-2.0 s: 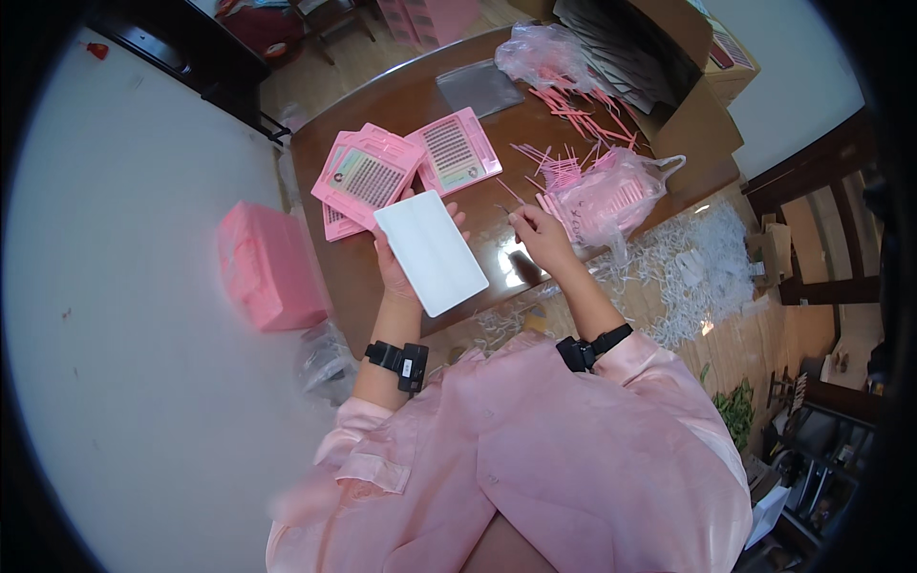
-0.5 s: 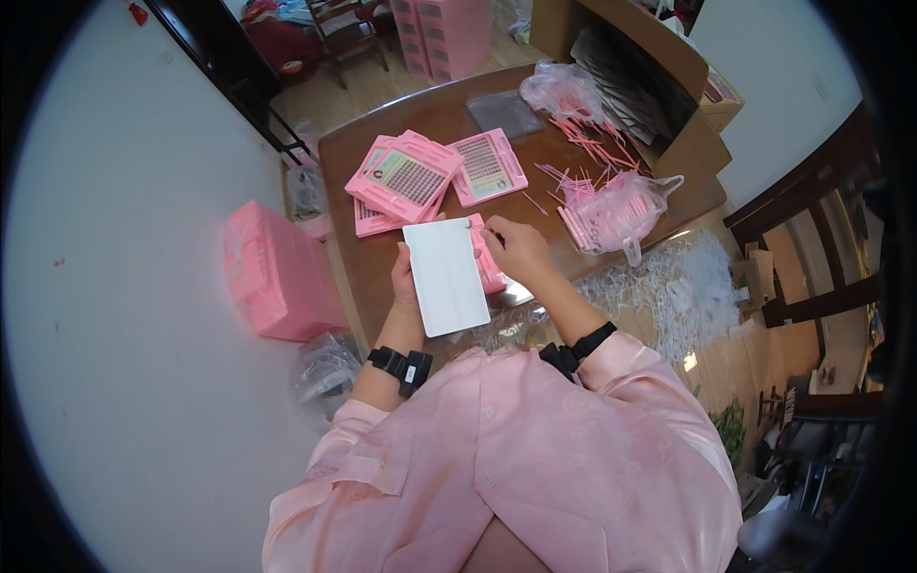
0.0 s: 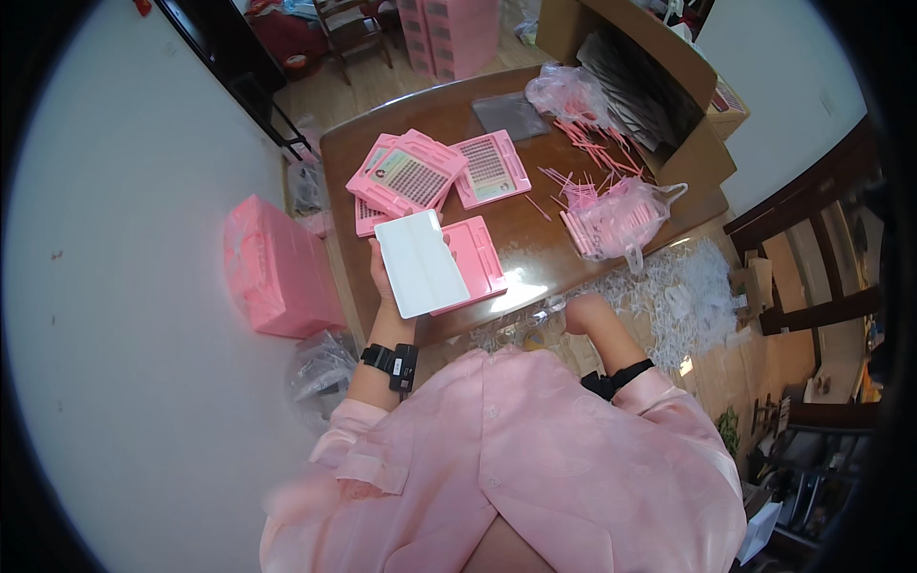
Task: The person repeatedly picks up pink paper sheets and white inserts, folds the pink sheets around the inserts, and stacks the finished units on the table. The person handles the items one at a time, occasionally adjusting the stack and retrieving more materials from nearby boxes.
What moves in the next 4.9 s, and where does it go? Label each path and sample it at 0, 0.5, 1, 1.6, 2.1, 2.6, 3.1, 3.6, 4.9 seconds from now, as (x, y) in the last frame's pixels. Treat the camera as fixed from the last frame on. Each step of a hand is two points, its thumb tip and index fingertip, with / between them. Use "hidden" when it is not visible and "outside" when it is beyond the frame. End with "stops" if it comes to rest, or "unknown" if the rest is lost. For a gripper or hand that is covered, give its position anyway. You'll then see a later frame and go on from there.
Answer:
white-backed eyelash card: (421, 264) (454, 273) (463, 287) (436, 270) (457, 274) (462, 252) (467, 275) (465, 280) (468, 248)
pink plastic tray: (470, 262) (470, 262) (470, 262) (470, 262) (470, 262) (470, 262) (440, 240) (445, 247) (460, 248)
dark metal tweezers: (487, 238) (480, 237) (467, 260) (526, 282) (503, 284) (468, 215) (461, 241) (468, 247) (525, 236)
left hand: (369, 238)/(425, 214) (413, 234)/(447, 217) (430, 243)/(455, 231) (409, 229)/(405, 244) (423, 243)/(436, 262) (450, 300)/(424, 310) (438, 305)/(431, 305) (449, 309)/(421, 298) (416, 269)/(419, 257)
right hand: (569, 321)/(573, 317) (480, 240)/(482, 242) (466, 263)/(466, 271) (520, 299)/(526, 289) (491, 289)/(492, 282) (474, 216)/(468, 216) (470, 237)/(466, 238) (479, 249)/(468, 238) (512, 240)/(509, 239)

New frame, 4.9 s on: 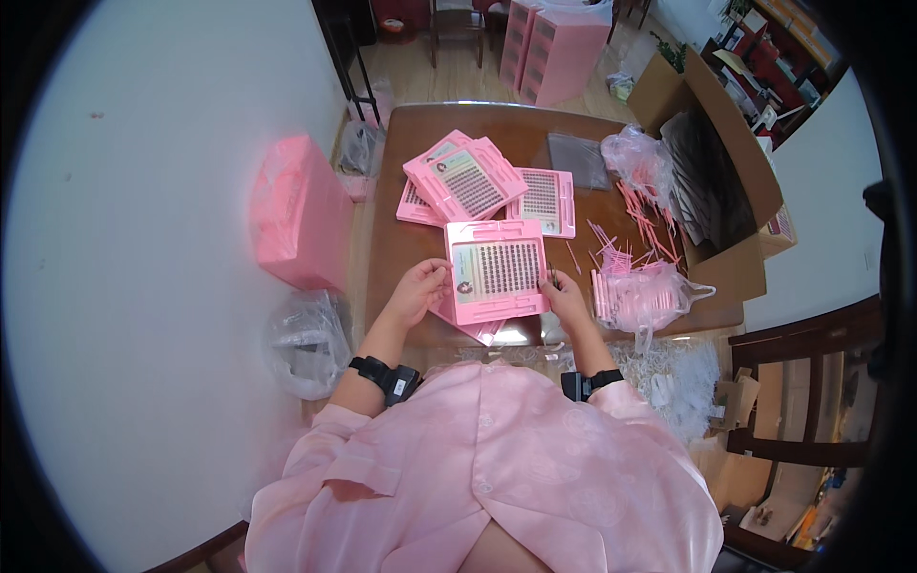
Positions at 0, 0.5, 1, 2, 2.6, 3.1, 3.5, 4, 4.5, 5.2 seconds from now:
white-backed eyelash card: (496, 269) (500, 269) (608, 222) (562, 188) stops
pink plastic tray: (496, 271) (495, 271) (604, 222) (562, 189) stops
pink plastic tray: hidden hidden (445, 286) (403, 322) (394, 274) (406, 282) (424, 283) stops
pink plastic tray: (474, 328) (474, 328) (474, 328) (471, 299) (519, 299) (507, 292) (521, 293) stops
white-backed eyelash card: hidden hidden hidden hidden hidden hidden hidden hidden (706, 212) (515, 248)
dark metal tweezers: (553, 279) (536, 318) (524, 305) (504, 286) (515, 343) (522, 338) hidden hidden hidden (561, 295)
left hand: (443, 271)/(449, 261) (460, 305)/(449, 248) (404, 295)/(403, 280) (366, 319)/(371, 306) (395, 313)/(402, 312) (407, 333)/(414, 299) (437, 323)/(425, 296) (423, 342)/(407, 319) (489, 263)/(477, 246) (488, 213)/(512, 195)
right hand: (540, 279)/(537, 276) (528, 308)/(525, 307) (606, 257)/(609, 262) (505, 293)/(512, 287) (518, 330)/(517, 336) (524, 332)/(524, 339) (642, 241)/(638, 247) (679, 246)/(680, 238) (689, 226)/(687, 226) (563, 280)/(556, 290)

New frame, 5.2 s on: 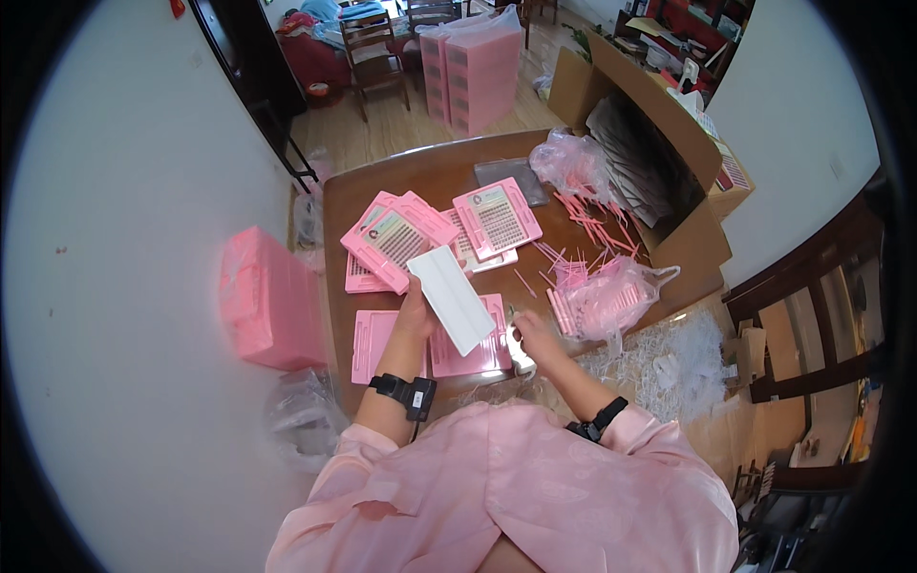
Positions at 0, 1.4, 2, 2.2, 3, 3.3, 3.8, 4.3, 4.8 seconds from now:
white-backed eyelash card: (451, 299) (441, 363) (445, 363) (428, 353) (453, 354) (434, 343) (480, 333) (469, 337) (464, 342)
dark metal tweezers: (514, 328) (515, 343) (492, 342) (488, 348) (476, 369) (490, 360) (508, 347) (491, 350) (562, 304)
left hand: (412, 276)/(439, 246) (396, 312)/(455, 295) (398, 311)/(451, 292) (382, 308)/(432, 285) (419, 312)/(450, 305) (419, 297)/(418, 298) (460, 317)/(437, 305) (451, 361)/(453, 339) (447, 368)/(445, 343)
right hand: (512, 314)/(509, 325) (508, 347)/(514, 345) (486, 344)/(487, 343) (543, 405)/(549, 399) (481, 376)/(487, 390) (585, 444)/(594, 431) (495, 348)/(501, 355) (488, 355)/(494, 358) (588, 235)/(589, 242)

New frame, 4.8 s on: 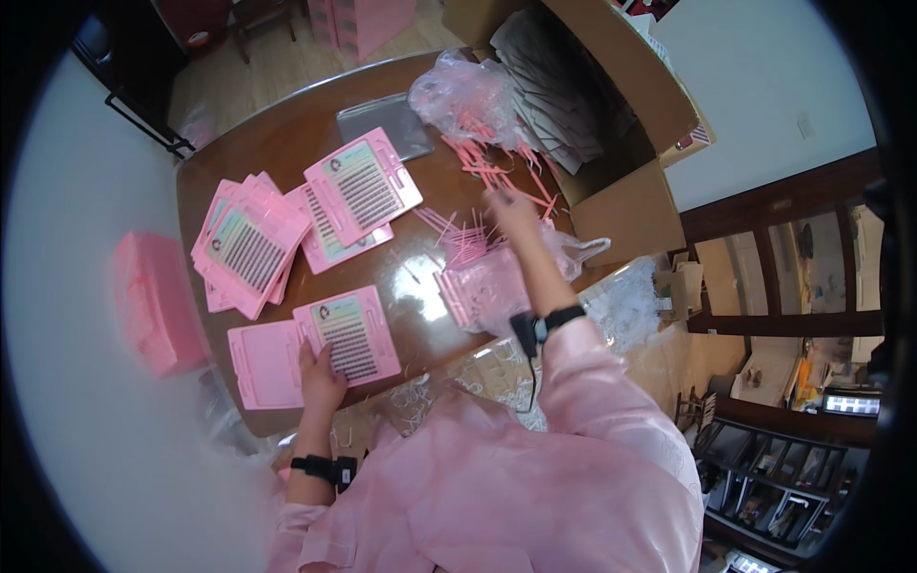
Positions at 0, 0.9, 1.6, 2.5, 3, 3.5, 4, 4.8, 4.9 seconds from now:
white-backed eyelash card: hidden hidden (388, 298) (430, 258) (343, 350) (307, 375) (292, 418) (230, 417) (224, 417)
bunch of white cards: hidden (564, 154) (417, 312) (403, 275) (430, 284) stops
dark metal tweezers: (456, 286) (597, 176) (435, 224) (479, 256) (405, 302) (404, 393) (336, 357) (369, 411) (352, 409)
left hand: (335, 372)/(328, 345) (330, 332)/(316, 312) (349, 289)/(380, 280) (369, 276)/(394, 267) (270, 324)/(338, 275) (238, 351)/(292, 307) (217, 388)/(279, 349) (170, 405)/(205, 364) (167, 408)/(193, 365)
right hand: (486, 194)/(489, 200) (582, 164)/(581, 166) (416, 253)/(424, 240) (449, 269)/(450, 264) (392, 310)/(401, 317) (408, 408)/(418, 397) (331, 362)/(346, 360) (373, 425)/(385, 414) (429, 422)/(442, 413)

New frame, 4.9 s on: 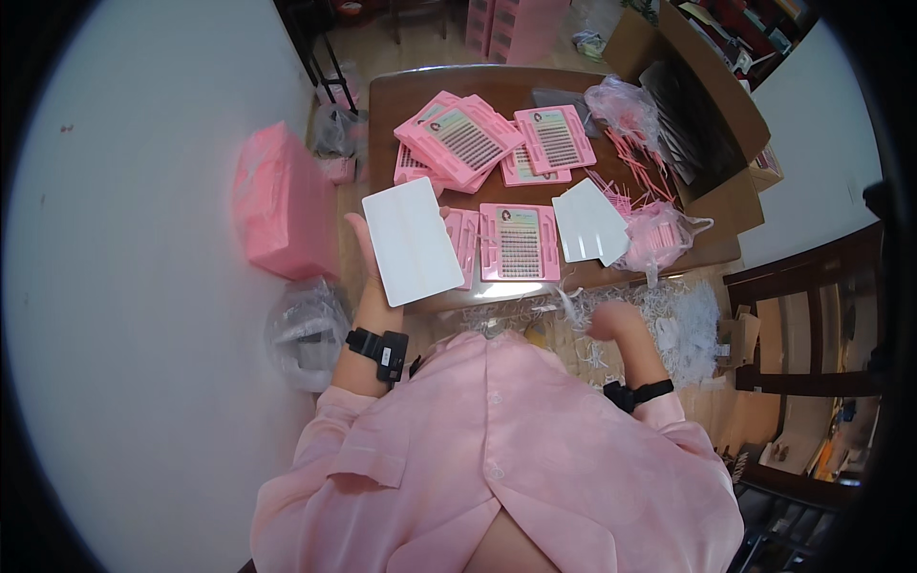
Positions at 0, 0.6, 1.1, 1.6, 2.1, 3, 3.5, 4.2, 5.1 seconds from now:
pink plastic tray: (461, 244) (461, 244) (461, 244) (433, 231) (436, 226) (421, 232) stops
white-backed eyelash card: (413, 241) (461, 276) (376, 265) (435, 245) (436, 249) (434, 245) stops
dark metal tweezers: (538, 275) (449, 238) (505, 281) (545, 313) (520, 262) (466, 275) (461, 278) stops
left hand: (345, 212)/(413, 179) (411, 226)/(467, 225) (335, 238)/(358, 229) (474, 226)/(433, 203) (444, 233)/(415, 212) (415, 284)/(404, 263) (416, 283)/(402, 261) (415, 283)/(402, 260) (441, 281)/(435, 256)
right hand: (580, 323)/(588, 321) (452, 238)/(455, 249) (575, 358)/(584, 351) (544, 316)/(555, 318) (513, 269)/(519, 267) (474, 277)/(473, 275) stops

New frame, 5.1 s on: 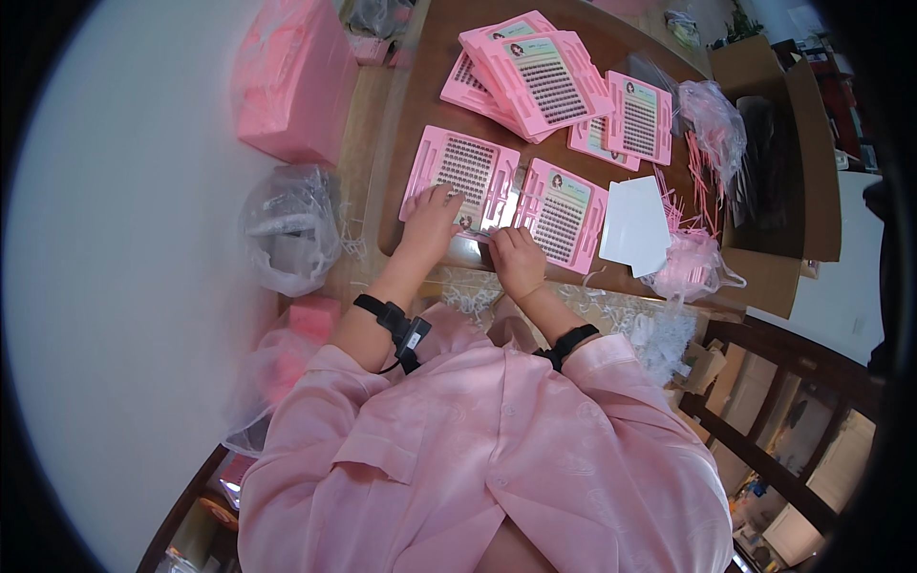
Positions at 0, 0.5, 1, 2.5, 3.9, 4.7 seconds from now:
pink plastic tray: (460, 182) (461, 176) (441, 190) (456, 207) (489, 209) (492, 177)
white-backed eyelash card: (463, 182) (461, 176) (444, 188) (449, 199) (483, 220) (486, 239)
dark metal tweezers: (481, 236) (484, 222) (505, 192) (531, 201) (522, 201) (477, 263)
left hand: (459, 229)/(462, 198) (457, 220)/(457, 209) (428, 227)/(426, 223) (461, 206)/(452, 209) (499, 161)/(500, 148) (472, 153)/(461, 135)
right hand: (494, 244)/(497, 240) (490, 233)/(500, 227) (513, 202)/(521, 194) (517, 201)/(533, 206) (529, 206)/(528, 197) (494, 261)/(496, 255)

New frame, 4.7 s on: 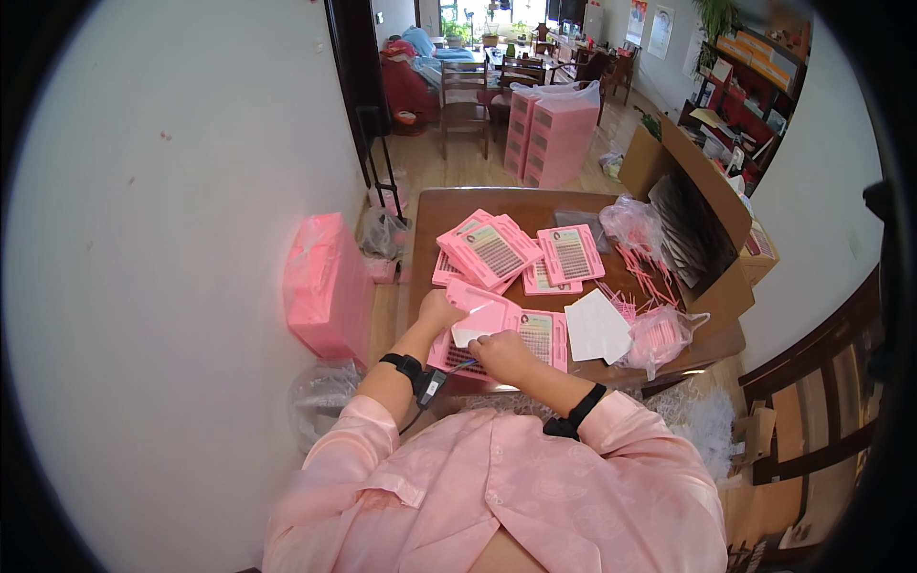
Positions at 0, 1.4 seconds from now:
white-backed eyelash card: (468, 345) (472, 317)
dark metal tweezers: (467, 362) (511, 316)
left hand: (458, 311)/(449, 302) (443, 333)/(444, 318)
right hand: (477, 359)/(478, 355) (505, 321)/(509, 313)

